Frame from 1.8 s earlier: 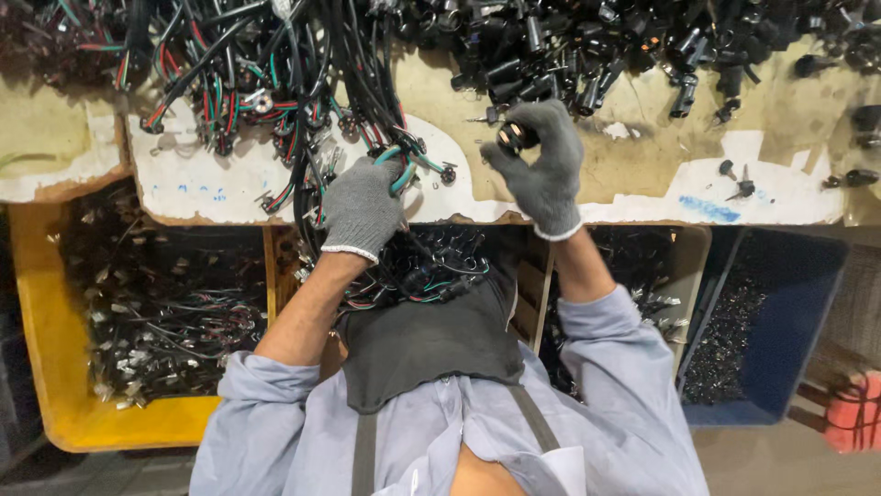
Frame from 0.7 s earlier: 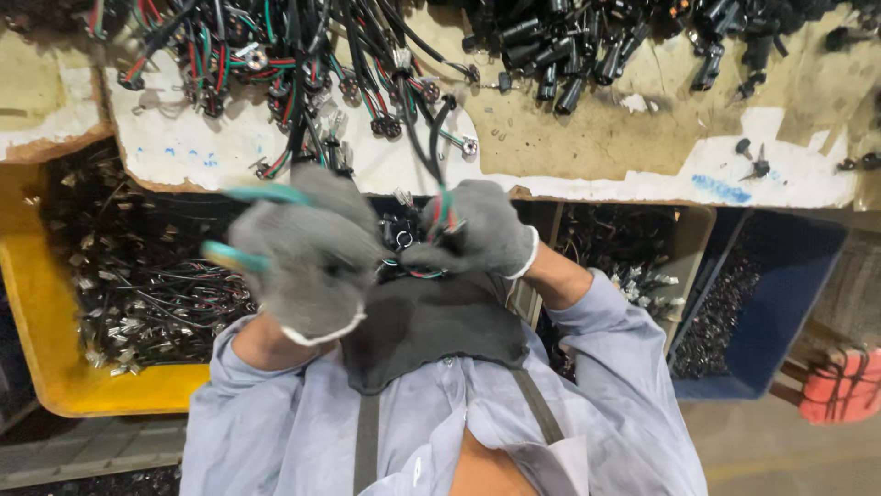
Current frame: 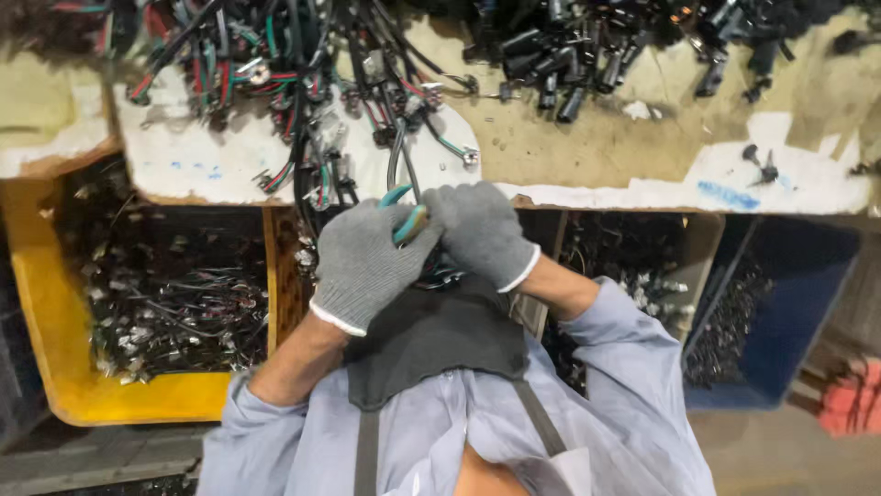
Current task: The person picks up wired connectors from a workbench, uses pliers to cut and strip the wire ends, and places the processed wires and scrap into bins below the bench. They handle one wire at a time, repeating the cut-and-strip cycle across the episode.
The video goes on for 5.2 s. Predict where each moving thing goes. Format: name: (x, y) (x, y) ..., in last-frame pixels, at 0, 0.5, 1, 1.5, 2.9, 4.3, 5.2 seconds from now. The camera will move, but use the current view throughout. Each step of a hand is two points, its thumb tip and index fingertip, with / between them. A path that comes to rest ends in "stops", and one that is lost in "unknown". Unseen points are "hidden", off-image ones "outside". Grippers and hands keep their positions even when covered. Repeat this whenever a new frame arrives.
teal-handled pliers: (405, 216) (391, 199) (368, 211) (350, 241) (383, 157) (237, 253) (407, 162)
black cylindrical switch housing: hidden hidden hidden hidden (575, 110) (446, 251) hidden
black cable with connector: hidden hidden hidden hidden (366, 90) (438, 168) hidden
left hand: (443, 213)/(407, 228) (420, 228)/(413, 232) (426, 218)/(423, 219) (416, 242)/(404, 250) (391, 172)/(389, 153) (377, 248)/(381, 217) (430, 192)/(413, 180)
right hand: (431, 218)/(433, 209) (433, 237)/(436, 221) (451, 229)/(448, 193) (428, 245)/(426, 202) (575, 126)/(566, 102) (423, 270)/(437, 237) (532, 101)/(563, 91)

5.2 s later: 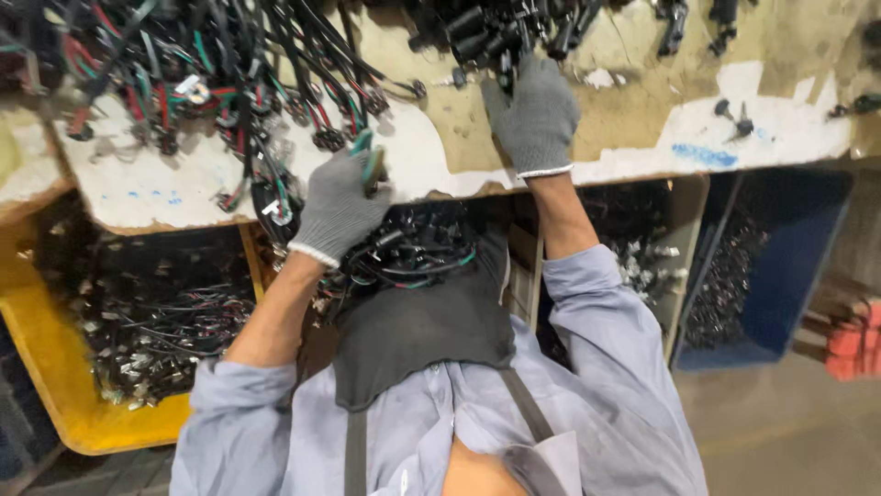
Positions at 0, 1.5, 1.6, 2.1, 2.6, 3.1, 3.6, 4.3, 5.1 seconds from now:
teal-handled pliers: (368, 158) (246, 249) (223, 316) (488, 404) (315, 144) (334, 166) (333, 142) (340, 196) (387, 383)
black cylindrical switch housing: (507, 72) (419, 239) hidden hidden hidden hidden hidden hidden hidden
black cable with connector: (344, 83) (421, 155) (408, 172) (314, 264) (353, 293) hidden hidden hidden hidden
black cylindrical switch housing: hidden hidden hidden hidden hidden (489, 27) (512, 99) (410, 231) hidden
black cable with connector: hidden hidden hidden hidden hidden (307, 85) (317, 82) (375, 127) (328, 216)
left hand: (395, 186)/(377, 176) (356, 253)/(357, 233) (362, 287)/(369, 266) (480, 374)/(495, 351) (358, 154)/(357, 144) (346, 173)/(343, 158) (355, 154)/(349, 135) (387, 216)/(385, 187) (448, 372)/(464, 357)
right hand: (488, 80)/(518, 65) (393, 275)/(400, 228) (397, 276)/(409, 247) (399, 312)/(388, 276) (421, 315)/(422, 285) (475, 36)/(507, 44) (462, 95)/(488, 87) (398, 275)/(395, 206) (391, 286)/(384, 265)

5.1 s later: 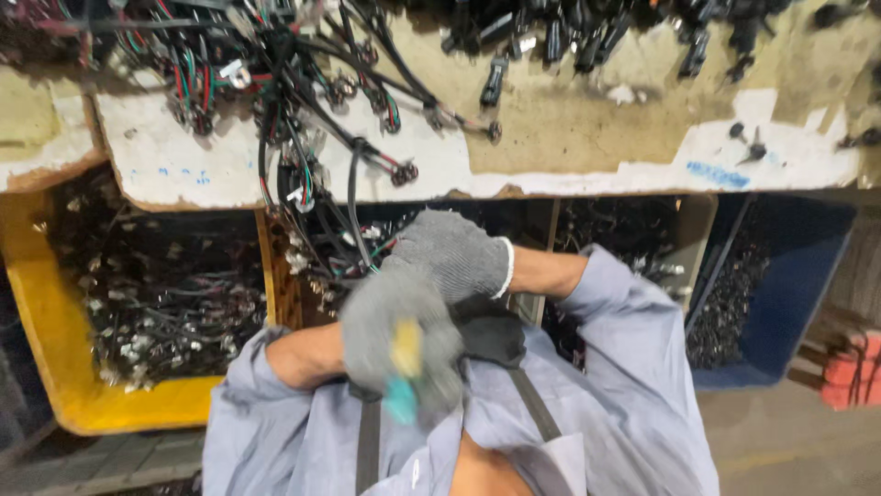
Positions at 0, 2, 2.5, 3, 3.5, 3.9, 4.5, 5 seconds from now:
teal-handled pliers: (403, 372) hidden (310, 159) (301, 81) (400, 159) (360, 154) (354, 187) (380, 272)
black cylindrical switch housing: hidden hidden hidden hidden (430, 248) (468, 216) (416, 215) hidden
black cable with connector: hidden hidden hidden hidden (355, 94) (361, 90) (358, 120) (346, 151)
left hand: (465, 365)/(482, 351) (334, 11)/(308, 27) (329, 171)/(293, 168) (358, 110)/(345, 113) (392, 168)/(392, 157) (395, 167)/(389, 138) (395, 201)/(388, 163) (431, 257)/(438, 232)

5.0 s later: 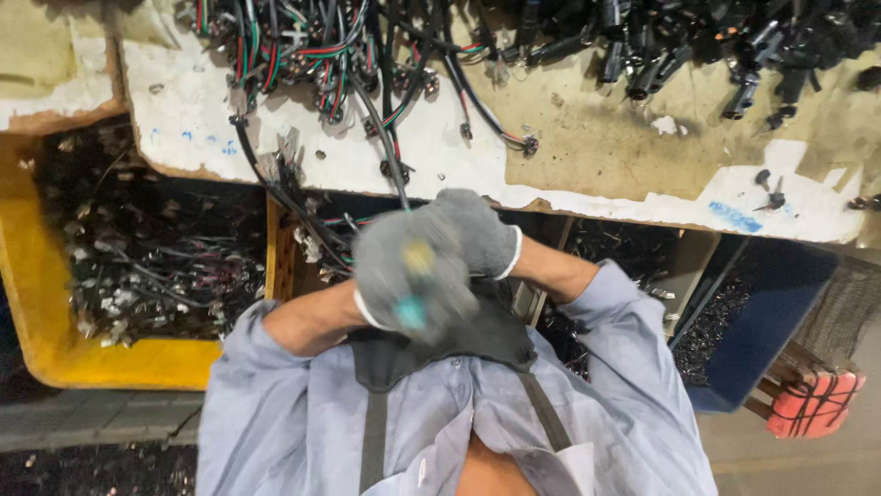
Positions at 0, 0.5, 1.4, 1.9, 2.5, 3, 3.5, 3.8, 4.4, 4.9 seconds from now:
teal-handled pliers: (414, 282) (467, 378) (360, 130) (350, 130) (419, 210) (453, 403) (402, 170) (359, 151) (427, 134) (471, 163)
black cable with connector: (385, 145) (379, 214) hidden hidden hidden hidden hidden hidden hidden hidden
black cylindrical switch housing: hidden hidden (553, 72) (452, 174) (465, 246) hidden hidden hidden hidden hidden
black cable with connector: hidden hidden (409, 75) (409, 80) (476, 160) (410, 219) hidden hidden hidden hidden
black cylindrical switch housing: hidden hidden hidden hidden hidden hidden hidden hidden (631, 86) (541, 192)
black cable with connector: hidden hidden hidden hidden hidden hidden hidden hidden (393, 57) (448, 77)
left hand: (468, 275)/(479, 250) (492, 368)/(508, 351) (370, 147)/(368, 133) (364, 144)/(361, 125) (453, 237)/(462, 205) (467, 381)/(480, 361) (426, 186)/(405, 174) (383, 166)/(373, 144) (438, 160)/(419, 133) (457, 163)/(459, 148)
right hand: (414, 253)/(411, 224) (446, 296)/(439, 270) (565, 81)/(576, 68) (438, 198)/(439, 162) (436, 280)/(423, 206) (427, 302)/(441, 278) (450, 305)/(454, 282) (493, 245)/(511, 219) (613, 81)/(635, 67) (510, 180)/(536, 174)

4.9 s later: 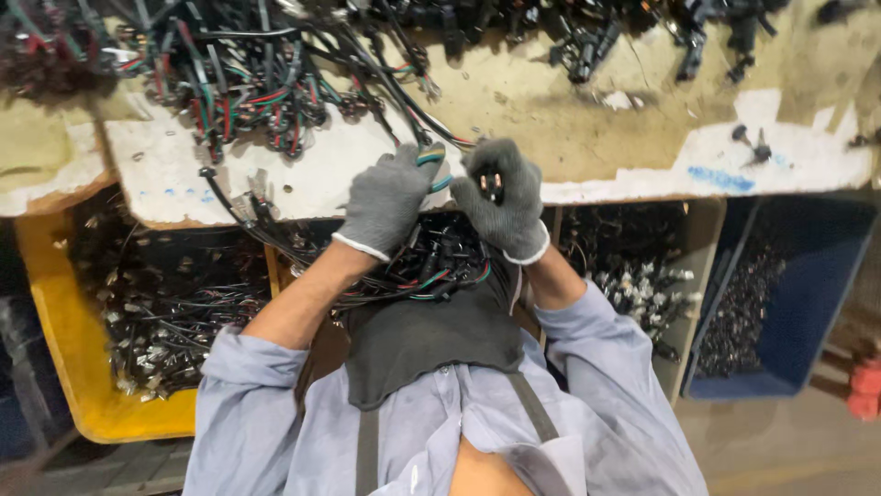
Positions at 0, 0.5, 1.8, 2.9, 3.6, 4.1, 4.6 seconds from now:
teal-handled pliers: (432, 169) (421, 165) (297, 245) (368, 203) (376, 171) (310, 170) (393, 210)
black cylindrical switch housing: (490, 182) (490, 203) (435, 255) hidden hidden hidden hidden
black cable with connector: (392, 94) (369, 90) (426, 169) hidden hidden hidden hidden
black cylindrical switch housing: hidden hidden hidden hidden (521, 72) (485, 157) (453, 231)
black cable with connector: hidden hidden (360, 142) (385, 137) (401, 113) (385, 112) (429, 161)
left hand: (418, 172)/(418, 157) (429, 176)/(407, 155) (384, 252)/(371, 227) (392, 212)/(370, 195) (378, 185)/(381, 165) (362, 198)/(361, 156) (423, 228)/(428, 187)
right hand: (459, 176)/(480, 165) (460, 199)/(475, 195) (416, 284)/(429, 238) (416, 299)/(412, 265) (488, 71)/(512, 52) (464, 203)/(467, 199) (423, 268)/(429, 205)

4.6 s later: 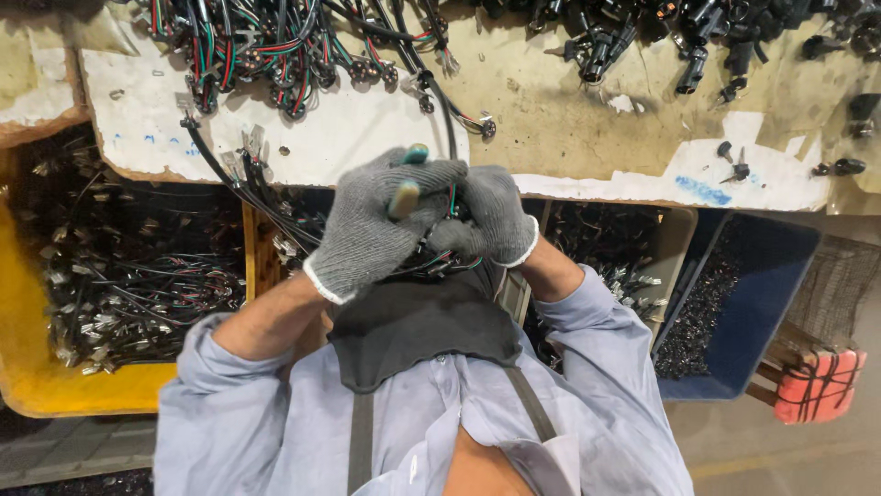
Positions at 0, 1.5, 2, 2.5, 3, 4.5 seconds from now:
teal-handled pliers: (409, 183) (366, 113) (299, 112) (322, 136) (366, 146) (385, 133)
black cylindrical switch housing: hidden hidden (571, 57) (474, 146) (460, 201) hidden
black cable with connector: hidden (378, 50) (378, 68) (402, 93) (455, 119) hidden
left hand: (437, 205)/(449, 163) (387, 138)/(373, 112) (358, 147)/(357, 95) (395, 178)/(394, 127) (425, 172)/(432, 147) (401, 162)/(407, 147)

